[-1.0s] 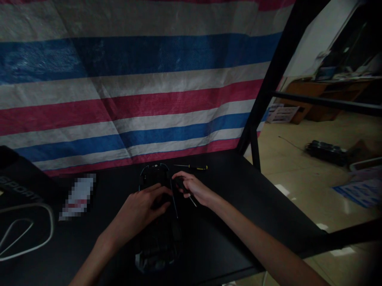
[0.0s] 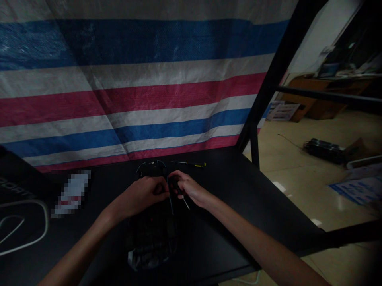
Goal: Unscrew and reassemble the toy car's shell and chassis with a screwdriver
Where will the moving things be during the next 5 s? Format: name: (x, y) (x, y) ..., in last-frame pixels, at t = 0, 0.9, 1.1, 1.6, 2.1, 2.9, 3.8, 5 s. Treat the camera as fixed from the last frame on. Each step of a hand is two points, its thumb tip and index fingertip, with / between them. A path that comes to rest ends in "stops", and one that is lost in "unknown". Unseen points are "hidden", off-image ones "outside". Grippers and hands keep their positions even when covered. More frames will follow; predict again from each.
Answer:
black-handled screwdriver: (179, 191) (179, 191) (182, 186) (187, 180) (192, 171) (121, 180) (124, 188) (125, 190)
left hand: (168, 194)/(165, 193) (171, 188)/(171, 188) (173, 189)/(172, 189) (179, 192)/(173, 192) (160, 169)/(164, 170) (132, 188)/(134, 165) (135, 195)/(137, 167) (133, 196)/(137, 168)
right hand: (180, 190)/(169, 178) (179, 189)/(170, 178) (184, 185)/(173, 173) (188, 179)/(179, 167) (196, 171)/(195, 163) (118, 187)/(113, 186) (124, 191)/(113, 190) (122, 196)/(114, 191)

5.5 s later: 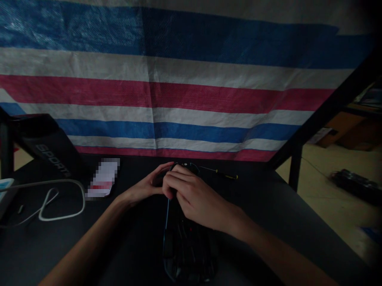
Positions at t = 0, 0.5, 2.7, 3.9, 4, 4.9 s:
black-handled screwdriver: (174, 191) (176, 191) (174, 188) (174, 185) (175, 186) (182, 182)
right hand: (180, 192)/(172, 204) (188, 192)/(169, 199) (168, 189)/(163, 185) (168, 189)/(164, 184) (172, 190)/(163, 186) (187, 189)/(178, 194)

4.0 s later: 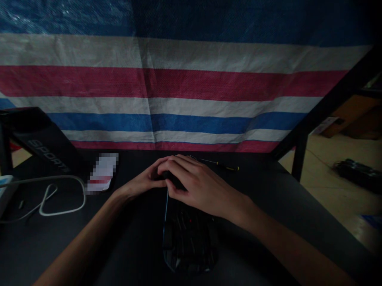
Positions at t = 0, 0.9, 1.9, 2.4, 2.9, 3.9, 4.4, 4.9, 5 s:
right hand: (169, 183)/(160, 180) (185, 181)/(175, 187) (163, 181)/(161, 174) (169, 187)/(164, 192) (164, 177)/(166, 176) (175, 185)/(165, 189) (170, 185)/(161, 180) (182, 183)/(171, 193) (181, 182)/(171, 190)

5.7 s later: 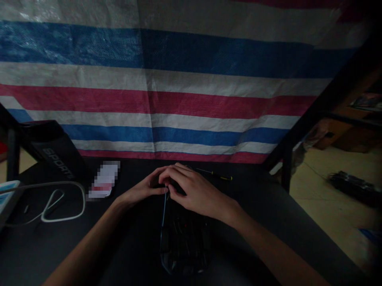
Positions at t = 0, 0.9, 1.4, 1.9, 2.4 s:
black-handled screwdriver: (174, 186) (173, 184) (173, 183) (174, 178) (170, 186)
right hand: (169, 187)/(159, 186) (165, 176)/(160, 179) (170, 189)/(160, 186) (176, 182)/(170, 180) (166, 183)/(163, 184)

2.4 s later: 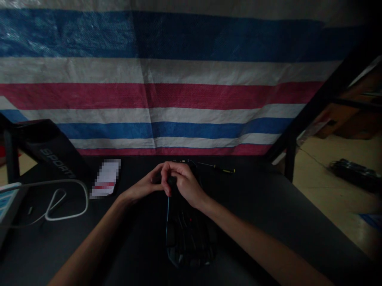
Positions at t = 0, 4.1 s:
black-handled screwdriver: (173, 182) (231, 203)

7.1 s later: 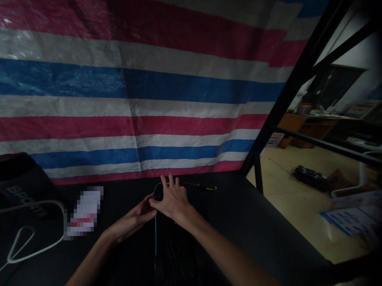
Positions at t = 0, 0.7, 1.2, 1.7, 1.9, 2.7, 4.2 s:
blue toy car shell: (175, 238) (177, 242) (171, 240) (176, 227) (175, 221) (172, 222) (174, 236)
black toy car chassis: (178, 240) (180, 242) (184, 242) (206, 224) (209, 217) (210, 222) (214, 224)
right hand: (151, 198)/(163, 175) (153, 206)/(163, 181) (165, 219)/(163, 192) (200, 194)/(196, 194) (208, 195)/(202, 198) (219, 202)/(214, 198) (220, 205)/(216, 201)

